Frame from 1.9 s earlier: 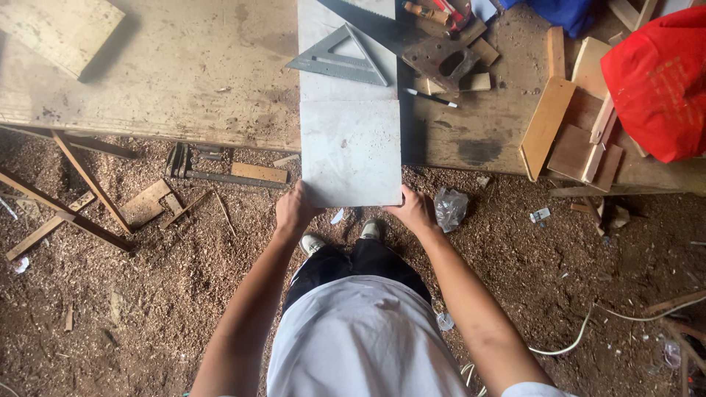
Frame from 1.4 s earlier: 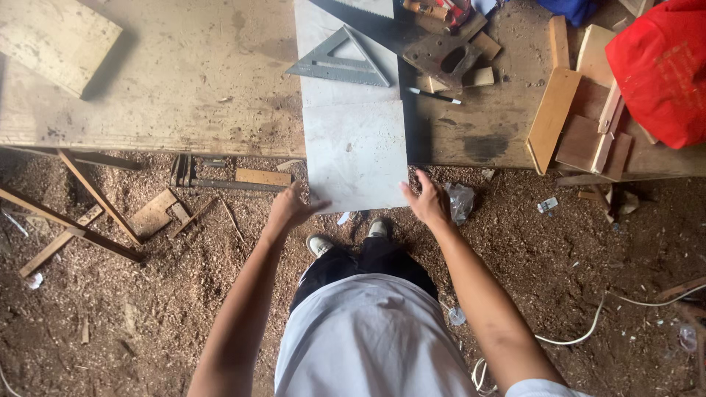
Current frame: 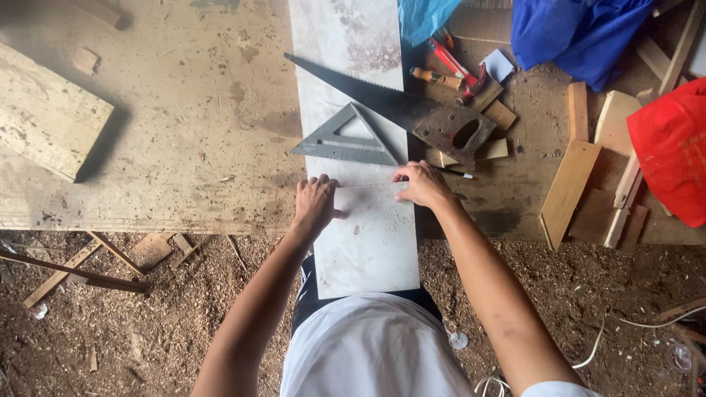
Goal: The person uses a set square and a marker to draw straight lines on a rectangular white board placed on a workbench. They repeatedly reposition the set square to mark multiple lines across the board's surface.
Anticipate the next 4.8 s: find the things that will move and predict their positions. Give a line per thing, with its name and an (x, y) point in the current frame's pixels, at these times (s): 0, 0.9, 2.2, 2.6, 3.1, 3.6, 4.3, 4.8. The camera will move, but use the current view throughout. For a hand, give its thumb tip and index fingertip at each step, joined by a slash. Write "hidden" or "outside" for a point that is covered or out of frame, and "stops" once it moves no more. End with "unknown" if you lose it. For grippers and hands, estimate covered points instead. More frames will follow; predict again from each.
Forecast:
small square white board: (365, 239) (350, 241) stops
gray triangular set square: (349, 139) (349, 143) (351, 161) (349, 169) (348, 178) stops
left hand: (346, 218)/(334, 188) (340, 198)/(327, 178) (313, 169)/(306, 173) (307, 176)/(306, 174) (283, 180)/(297, 180) (306, 190)/(305, 184) (321, 180)/(319, 182) (325, 182)/(322, 183)
right hand: (397, 202)/(397, 182) (375, 165)/(387, 146) (391, 169)/(390, 156) (390, 173)/(386, 164) (390, 180)/(386, 171) (395, 179)/(385, 171) (395, 179)/(384, 169) (410, 179)/(396, 170)

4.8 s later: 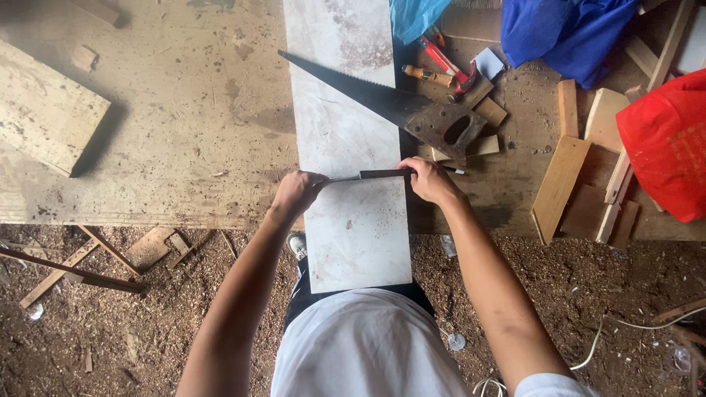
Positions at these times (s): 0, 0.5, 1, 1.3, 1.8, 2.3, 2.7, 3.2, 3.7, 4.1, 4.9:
small square white board: (357, 235) (357, 235) (357, 235) (357, 235) (357, 235) (357, 235) (357, 235) (357, 235) (353, 231) (353, 232) (251, 233)
left hand: (329, 179)/(326, 179) (331, 180)/(328, 180) (332, 179)/(329, 178) (332, 178)/(329, 178) (328, 179)/(324, 179) (320, 177)/(321, 174) (323, 183)/(319, 174) (322, 182)/(319, 175) (324, 210)/(297, 214) (319, 209)/(301, 216) (203, 201)/(207, 204)
right hand: (414, 176)/(401, 167) (411, 177)/(405, 168) (396, 188)/(397, 172) (374, 185)/(376, 164) (343, 173)/(347, 178) (347, 163)/(356, 171) (350, 161)/(360, 169) (350, 164)/(357, 170) (349, 163)/(357, 169) (351, 163)/(360, 170) (348, 165)/(356, 174)

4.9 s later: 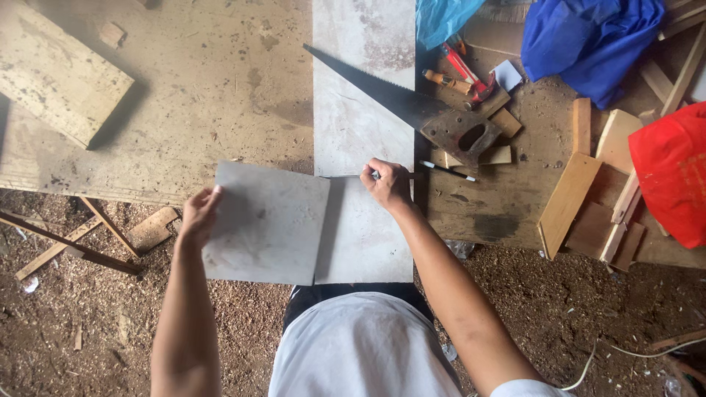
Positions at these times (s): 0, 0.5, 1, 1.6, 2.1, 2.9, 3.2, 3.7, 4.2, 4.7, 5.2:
small square white board: (265, 224) (238, 195) (251, 184) (255, 181) stops
black marker with white ends: (448, 170) (448, 170) (448, 170) (448, 170) (448, 170) (448, 170) (448, 170) (445, 171) (442, 180) (410, 205) (381, 207)
small white marker cap: (428, 164) (428, 164) (428, 164) (428, 164) (428, 164) (428, 164) (428, 164) (430, 166) (432, 168) (403, 191) (366, 198)
left hand: (218, 190)/(222, 194) (178, 173)/(187, 178) (215, 166)/(204, 161) (225, 162)/(207, 149) (347, 188)/(351, 165) (350, 178)/(356, 177) (351, 178)/(354, 177) stops
right hand: (364, 164)/(371, 174) (363, 168)/(369, 174) (364, 167)/(370, 178) (363, 168)/(369, 176) (362, 168)/(371, 177) (363, 167)/(369, 178) (377, 182)/(381, 162) (441, 178)/(445, 165) (436, 177)/(443, 175) (407, 199)/(407, 193) (379, 209)/(385, 214)

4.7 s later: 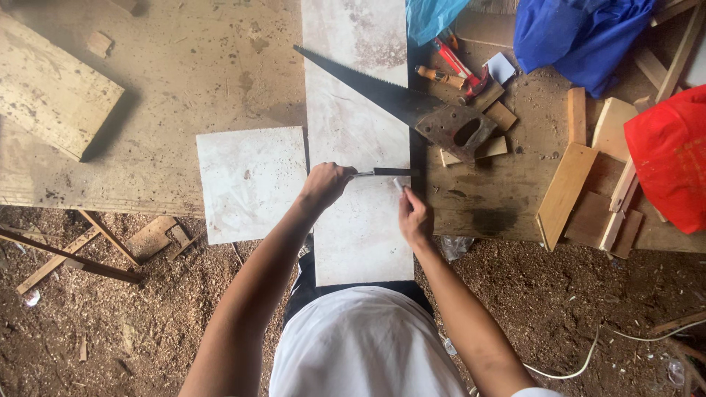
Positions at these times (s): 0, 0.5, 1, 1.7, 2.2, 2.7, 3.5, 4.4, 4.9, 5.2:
black marker with white ends: (407, 200) (378, 203) (373, 212) (409, 211) (413, 203) (408, 201) (398, 198) (348, 200) (339, 202) (332, 210)
small white marker cap: (398, 185) (361, 195) (360, 198) (353, 203) stops
right hand: (403, 194)/(403, 187) (375, 204)/(381, 209) (368, 213)/(359, 210) (403, 199)/(402, 196) (409, 193)/(416, 190) (406, 191)/(413, 186) (396, 190)/(406, 185) (345, 196)/(349, 188) (332, 203)/(346, 183) (330, 203)/(341, 187)

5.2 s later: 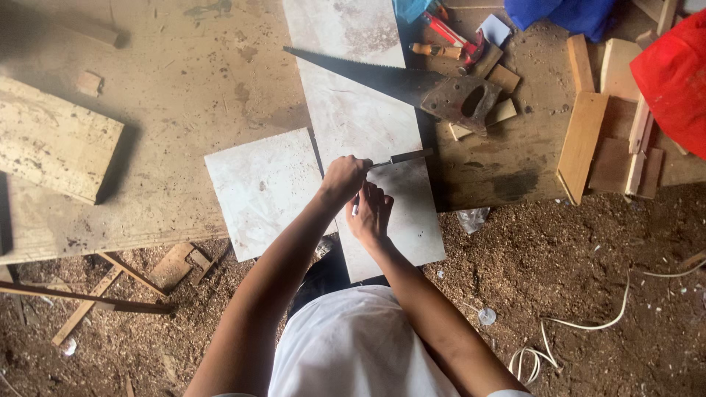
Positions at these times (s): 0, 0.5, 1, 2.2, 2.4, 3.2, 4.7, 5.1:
gray triangular set square: (382, 163) (383, 161) (382, 161) (276, 141) (261, 149) (264, 158) stops
black marker with white ends: (356, 202) hidden hidden (397, 195) (393, 196) (383, 199) (376, 208) (407, 195)
small white marker cap: (376, 192) (376, 192) (376, 192) (376, 192) (376, 192) hidden hidden (352, 214)
left hand: (360, 167)/(366, 168) (360, 167)/(367, 167) (359, 165)/(361, 169) (275, 162)/(276, 161) (262, 168)/(260, 167) (366, 214)/(362, 194) (362, 219)/(357, 210) (361, 212)/(357, 209)
right hand: (351, 196)/(360, 178) (326, 213)/(336, 194) (310, 211)/(319, 186) (387, 198)/(388, 185) (379, 203)/(383, 186) (376, 200)/(373, 191) (369, 210)/(362, 198) (414, 180)/(395, 196)

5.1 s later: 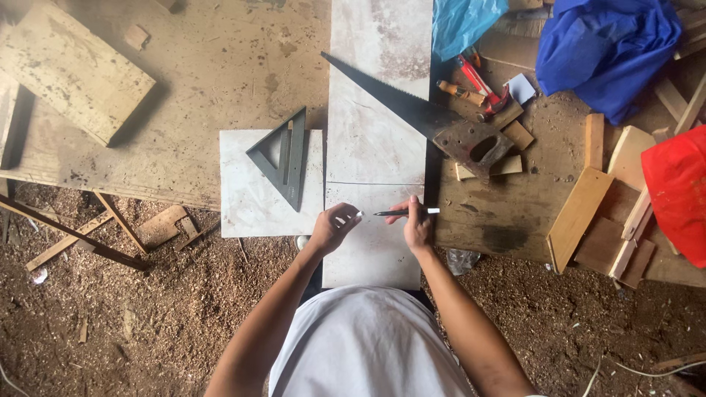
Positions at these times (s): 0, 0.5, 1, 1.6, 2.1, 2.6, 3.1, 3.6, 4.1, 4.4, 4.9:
small square white board: (271, 183) (271, 183) (271, 183) (271, 183) (269, 182) (217, 155) (221, 154) (196, 110) (204, 107) stops
black marker with white ends: (406, 212) (406, 207) (392, 210) (363, 213) (281, 209) (202, 195) (276, 193) (265, 169) (265, 169) (265, 169) hidden
small white marker cap: (350, 217) (353, 217) (362, 218) (353, 232) (341, 229) (330, 226) (320, 223) (306, 211) (306, 211) hidden hidden
left hand: (359, 218)/(357, 214) (363, 219)/(361, 216) (365, 221)/(365, 217) (332, 205)/(322, 192) (268, 224)/(271, 227) (219, 205)/(209, 198) (279, 208)/(267, 170) (237, 164)/(219, 141) (210, 167)/(192, 178) (211, 170)/(194, 175) (204, 167)/(208, 168)
right hand: (416, 199)/(395, 211) (415, 194)/(395, 207) (398, 194)/(380, 212) (370, 194)/(363, 213) (311, 206)/(317, 192) (269, 195)/(269, 188) (315, 186)/(321, 178) (312, 186)/(321, 171) (300, 178)/(302, 169) (258, 165)/(261, 154) (282, 165)/(286, 167)

